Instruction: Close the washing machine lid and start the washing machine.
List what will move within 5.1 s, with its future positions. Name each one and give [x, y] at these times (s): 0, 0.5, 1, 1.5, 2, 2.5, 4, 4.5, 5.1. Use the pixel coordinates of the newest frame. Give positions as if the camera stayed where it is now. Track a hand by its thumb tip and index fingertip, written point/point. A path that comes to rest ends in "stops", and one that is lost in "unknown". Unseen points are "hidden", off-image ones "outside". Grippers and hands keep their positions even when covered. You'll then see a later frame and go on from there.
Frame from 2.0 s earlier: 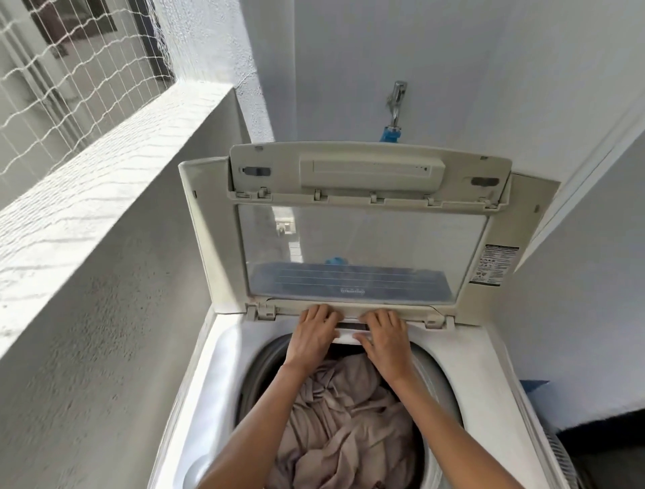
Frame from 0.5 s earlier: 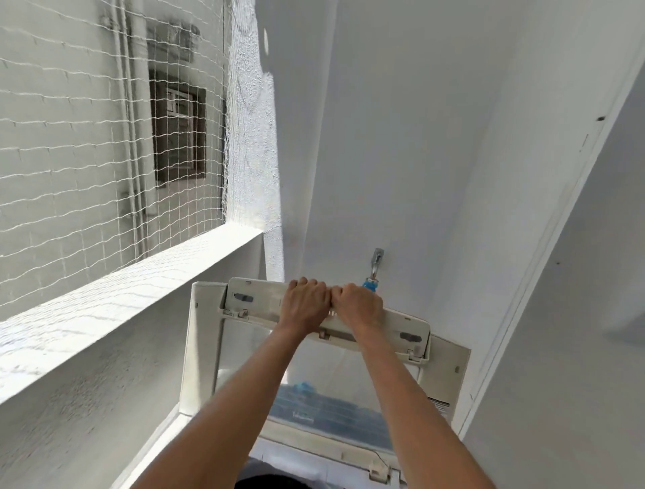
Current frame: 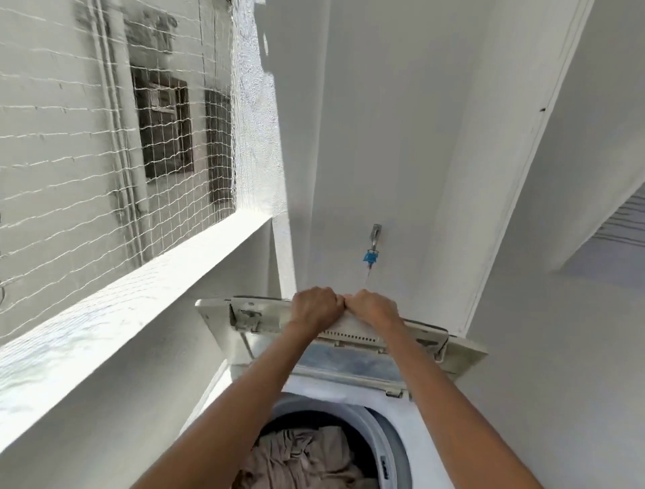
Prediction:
blue and cream washing machine lid with window: [338, 348] [321, 415] [319, 443] [318, 448] [316, 454] stops
left hand: [337, 291]/[326, 300] [320, 449]/[306, 451] outside outside outside outside outside outside outside
right hand: [347, 293]/[357, 302] [330, 444]/[341, 459] outside outside outside outside outside outside outside

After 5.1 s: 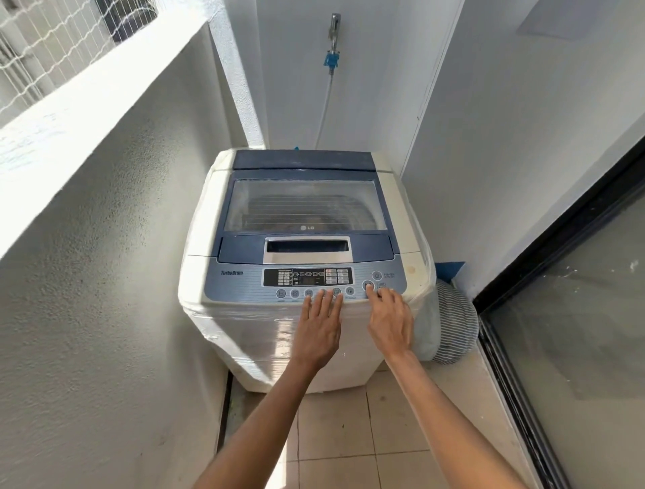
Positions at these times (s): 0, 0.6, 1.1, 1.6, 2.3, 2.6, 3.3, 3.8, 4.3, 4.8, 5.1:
left hand: [339, 325]/[337, 308] [343, 313]/[344, 294] [315, 325]/[306, 299] [321, 324]/[316, 304] [330, 321]/[331, 299] [329, 309]/[332, 294] [287, 222]/[312, 239] [287, 224]/[312, 244] [288, 224]/[311, 251] [283, 221]/[309, 240] [285, 222]/[310, 242]
right hand: [376, 308]/[371, 290] [377, 306]/[371, 290] [333, 314]/[322, 295] [336, 316]/[335, 298] [362, 296]/[359, 282] [347, 302]/[343, 281] [339, 220]/[315, 238] [330, 218]/[308, 241] [325, 221]/[308, 250] [331, 219]/[309, 244] [331, 219]/[309, 245]

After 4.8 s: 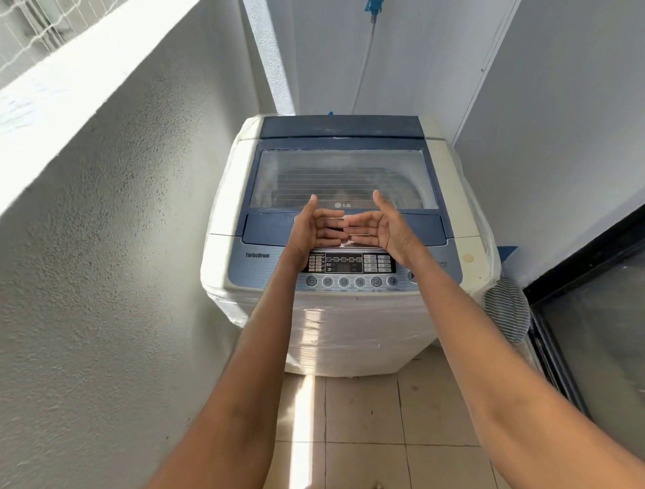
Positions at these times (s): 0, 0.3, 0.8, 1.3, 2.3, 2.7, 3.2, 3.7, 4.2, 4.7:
left hand: [316, 197]/[345, 220] [318, 198]/[347, 222] [325, 202]/[349, 228] [326, 203]/[349, 230] stops
right hand: [373, 195]/[345, 225] [373, 196]/[345, 225] [369, 199]/[345, 230] [368, 200]/[346, 231] [367, 200]/[346, 231] [366, 200]/[346, 232] [365, 201]/[346, 231] [359, 207]/[346, 231] stops

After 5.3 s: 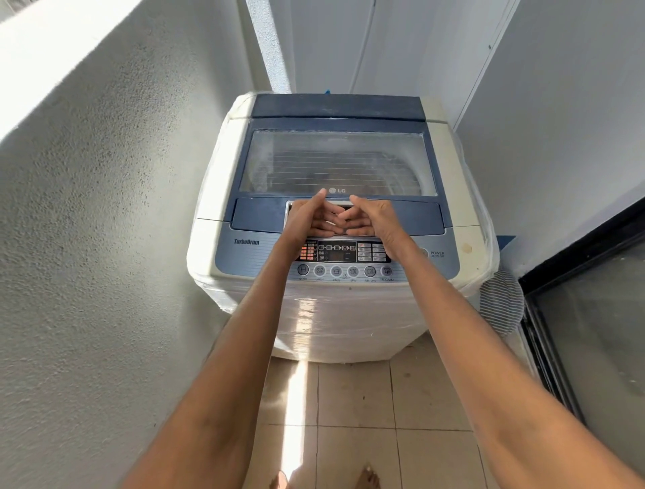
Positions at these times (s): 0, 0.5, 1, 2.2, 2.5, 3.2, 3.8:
left hand: [325, 190]/[344, 215] [325, 191]/[343, 215] [325, 191]/[345, 214] [326, 191]/[345, 214] [326, 191]/[346, 214] [323, 196]/[344, 217] [330, 203]/[348, 219]
right hand: [349, 198]/[339, 218] [348, 199]/[338, 218] [348, 200]/[338, 219] [348, 202]/[336, 219] [348, 202]/[336, 219] [348, 208]/[335, 222] [348, 212]/[334, 223]

